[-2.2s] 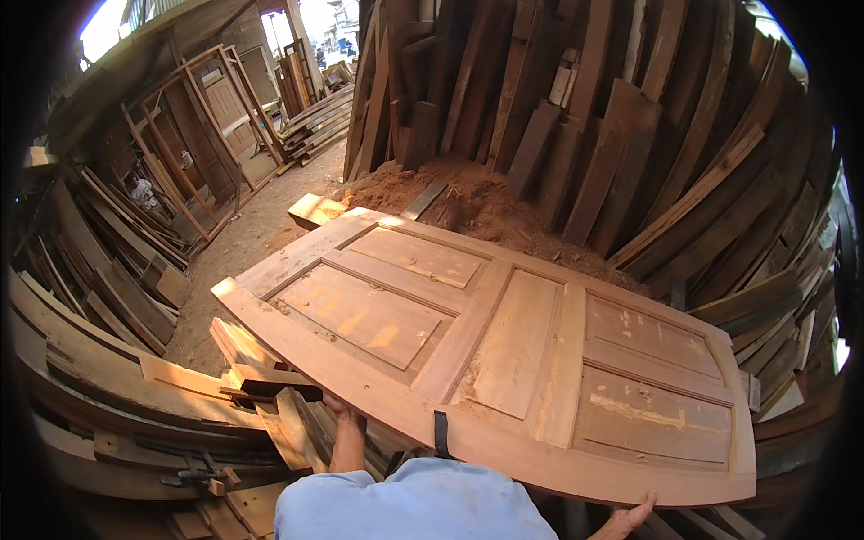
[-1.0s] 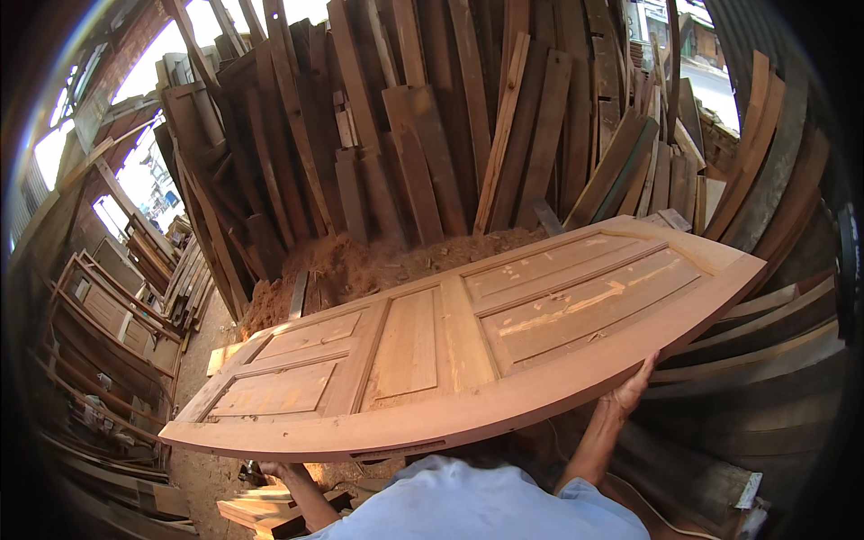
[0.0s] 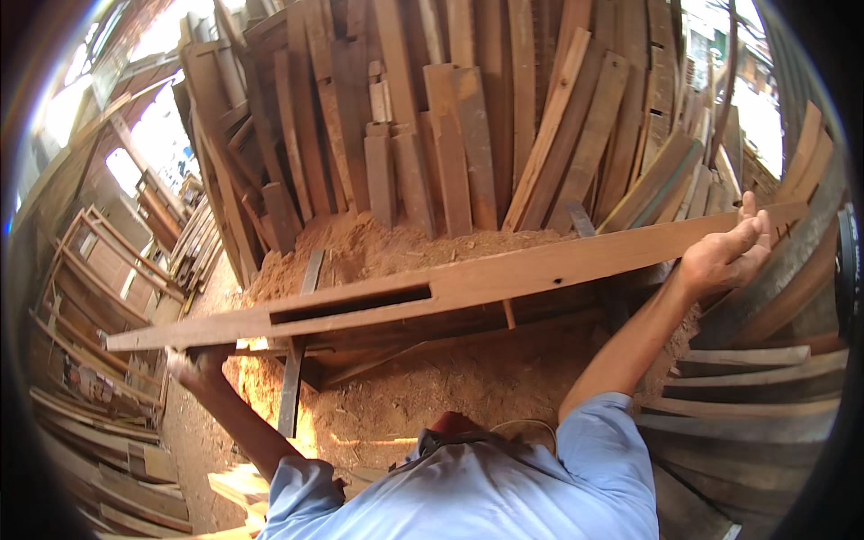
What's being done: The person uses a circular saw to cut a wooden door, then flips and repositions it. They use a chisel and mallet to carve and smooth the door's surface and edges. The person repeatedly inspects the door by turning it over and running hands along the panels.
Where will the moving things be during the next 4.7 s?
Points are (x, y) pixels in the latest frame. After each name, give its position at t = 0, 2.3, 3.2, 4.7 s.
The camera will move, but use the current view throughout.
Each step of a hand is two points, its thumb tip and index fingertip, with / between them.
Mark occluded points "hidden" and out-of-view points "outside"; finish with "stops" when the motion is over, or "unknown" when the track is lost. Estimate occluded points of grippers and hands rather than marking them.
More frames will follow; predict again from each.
wooden panel door: (432, 286) (401, 214) (443, 223) (442, 217)
left hand: (175, 328)/(192, 314) (439, 337)/(456, 334) (425, 341)/(434, 333) (388, 327)/(402, 323)
right hand: (760, 225)/(766, 219) (544, 41)/(550, 46) unknown

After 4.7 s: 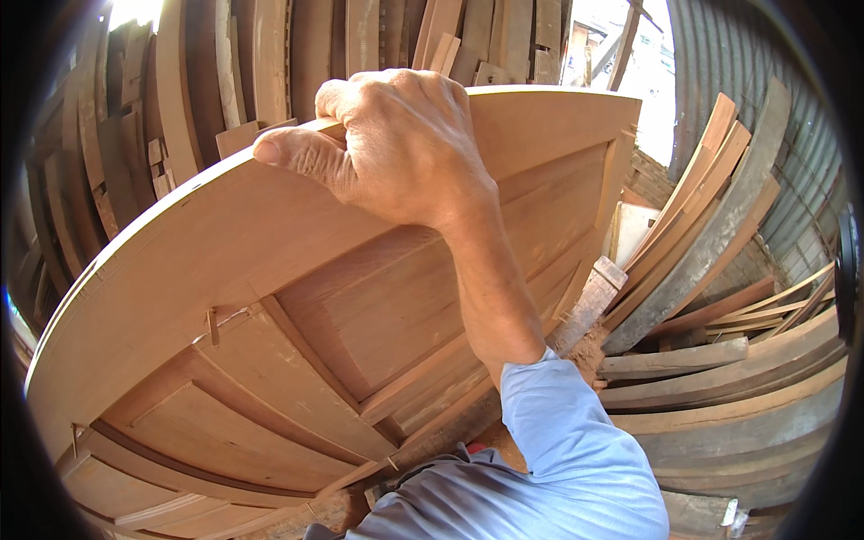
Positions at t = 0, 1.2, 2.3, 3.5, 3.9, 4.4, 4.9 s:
wooden panel door: (277, 378) (275, 427) (330, 450) (351, 433) (352, 440) (372, 441) (361, 443)
left hand: (284, 490)/(295, 475) (325, 521)/(331, 503) outside/(368, 534) outside outside outside outside
right hand: (254, 172)/(350, 145) (365, 203)/(390, 173) (363, 263)/(394, 257) (371, 280)/(389, 276) (369, 289)/(387, 285) (414, 371)/(417, 354) (588, 460)/(584, 472)

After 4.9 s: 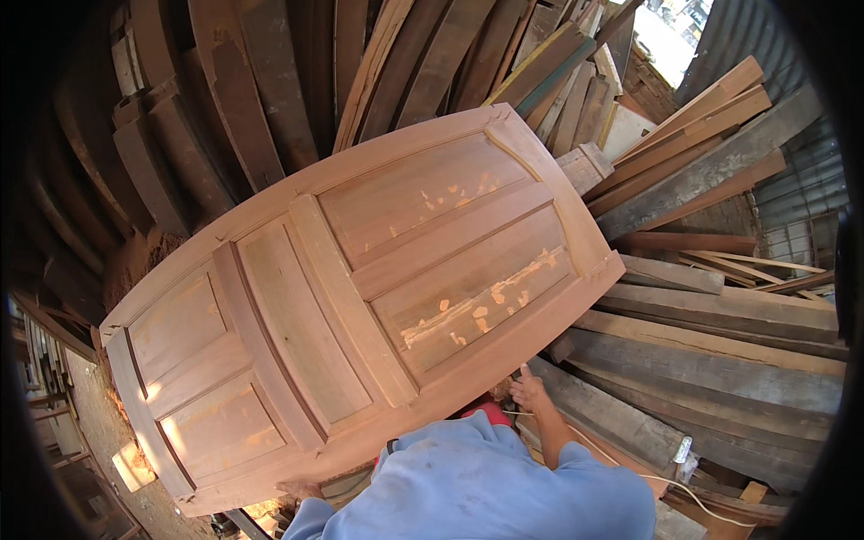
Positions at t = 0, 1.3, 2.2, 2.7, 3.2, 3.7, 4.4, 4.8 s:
wooden panel door: (311, 317) (312, 318) (318, 312) (309, 316) (313, 317) (309, 314) (330, 314) (317, 305)
left hand: (273, 482)/(280, 468) (274, 479)/(268, 493) (365, 326)/(338, 302) (436, 328)/(411, 290) (435, 315)/(415, 294) (434, 314)/(415, 291) (460, 299)/(446, 272) (458, 290)/(439, 268)
right hand: (523, 365)/(518, 375) (507, 353)/(488, 356) (488, 370)/(476, 377) (494, 364)/(480, 366) (508, 368)/(489, 367) (507, 367)/(487, 366) (491, 374)/(481, 383) (486, 377)/(483, 389)

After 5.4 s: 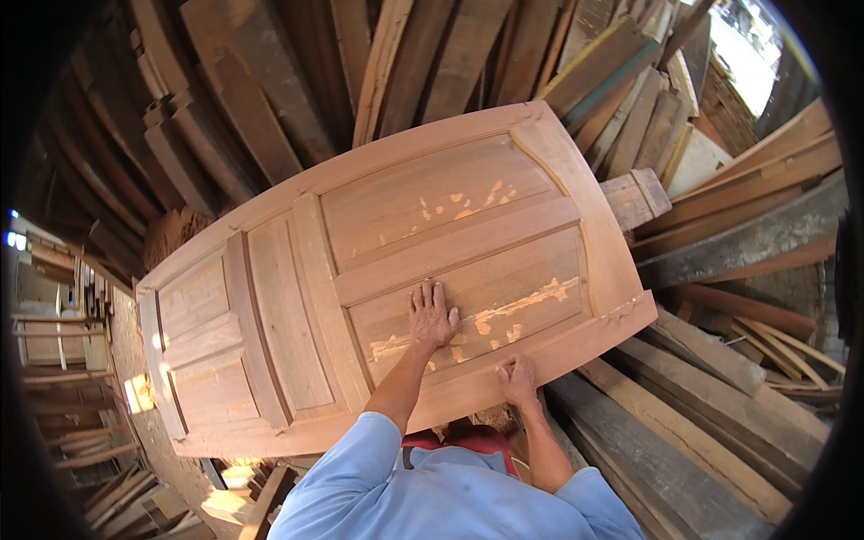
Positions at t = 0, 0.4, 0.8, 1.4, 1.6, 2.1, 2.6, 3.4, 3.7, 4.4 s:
left hand: (454, 311)/(435, 284) (449, 373)/(438, 342) (400, 438)/(393, 417) (292, 423)/(281, 437) (293, 421)/(278, 431) (321, 432)/(298, 427) (381, 449)/(387, 448) (306, 445)/(290, 449) (272, 410)/(248, 405) (198, 437)/(195, 436)
right hand: (499, 369)/(511, 361) (516, 359)/(525, 351) (401, 354)/(416, 321) (398, 364)/(412, 322) (401, 362)/(414, 322) (396, 345)/(406, 314) outside outside (300, 389)/(303, 367) (331, 397)/(347, 369)

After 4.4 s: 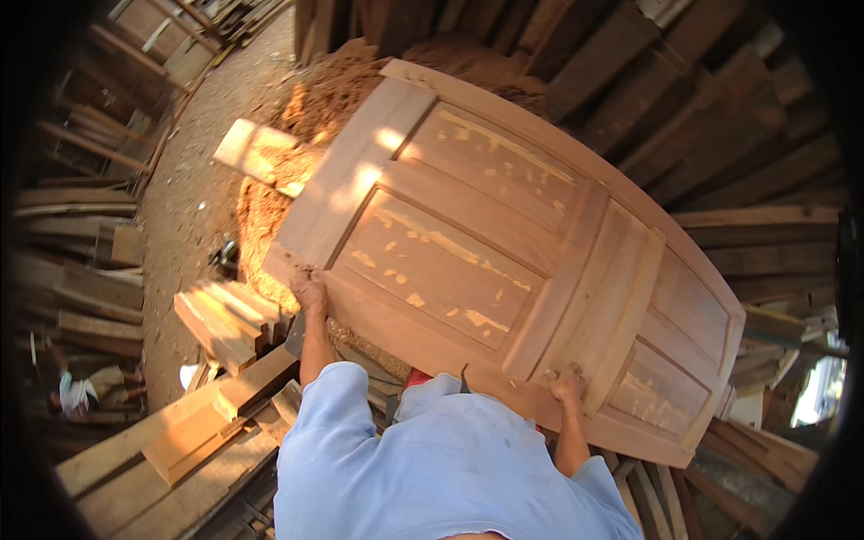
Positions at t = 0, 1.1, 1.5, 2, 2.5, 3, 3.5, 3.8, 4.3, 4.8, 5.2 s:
left hand: (315, 272)/(311, 267) (553, 383)/(585, 355) (558, 406)/(588, 395) (564, 398)/(599, 386) (569, 406)/(598, 391) (569, 404)/(600, 389) (566, 393)/(598, 380) (569, 387)/(600, 370) (566, 381)/(600, 363) (559, 381)/(594, 360) (574, 385)/(610, 374)
right hand: (548, 376)/(576, 366) (539, 448)/(540, 451) (475, 450)/(469, 451) (450, 469)/(445, 467) (469, 439)/(464, 436) (456, 434)/(450, 432) (460, 436)/(454, 433) (450, 446)/(448, 441) (454, 462)/(453, 460) (483, 469)/(482, 467) (497, 469)/(497, 470)

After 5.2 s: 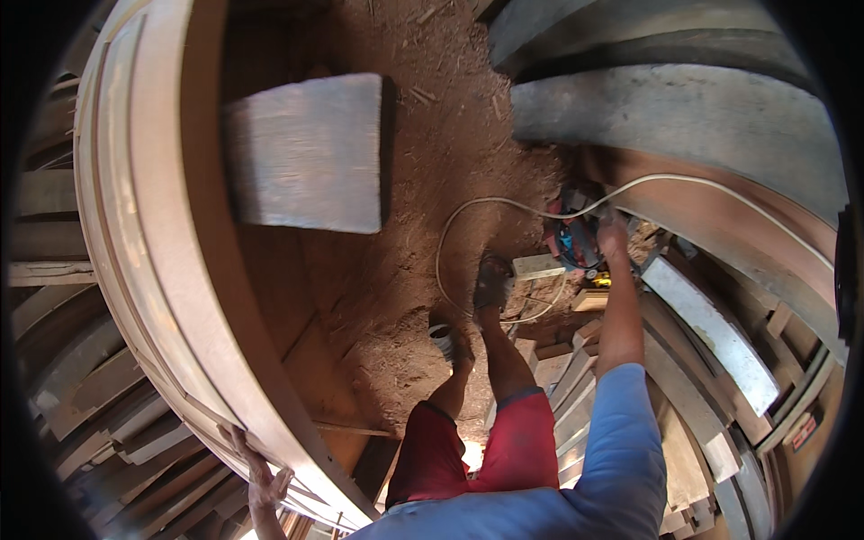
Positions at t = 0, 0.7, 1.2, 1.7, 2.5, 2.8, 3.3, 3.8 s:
heavy metal-headed hammer: (632, 248) (622, 254) (620, 251) (619, 284) outside outside (520, 478) (543, 465)
left hand: (288, 467)/(232, 434) (288, 470)/(226, 431) (292, 471)/(224, 429) (309, 453)/(241, 408) (314, 388)/(252, 345) (304, 390)/(242, 345) (299, 384)/(240, 340) (296, 384)/(236, 340)
right hand: (603, 215)/(608, 203) (582, 214)/(603, 216) (584, 203)/(580, 204) (623, 294)/(616, 297) outside outside/(467, 536) (505, 491)/(523, 473) (531, 474)/(543, 465)

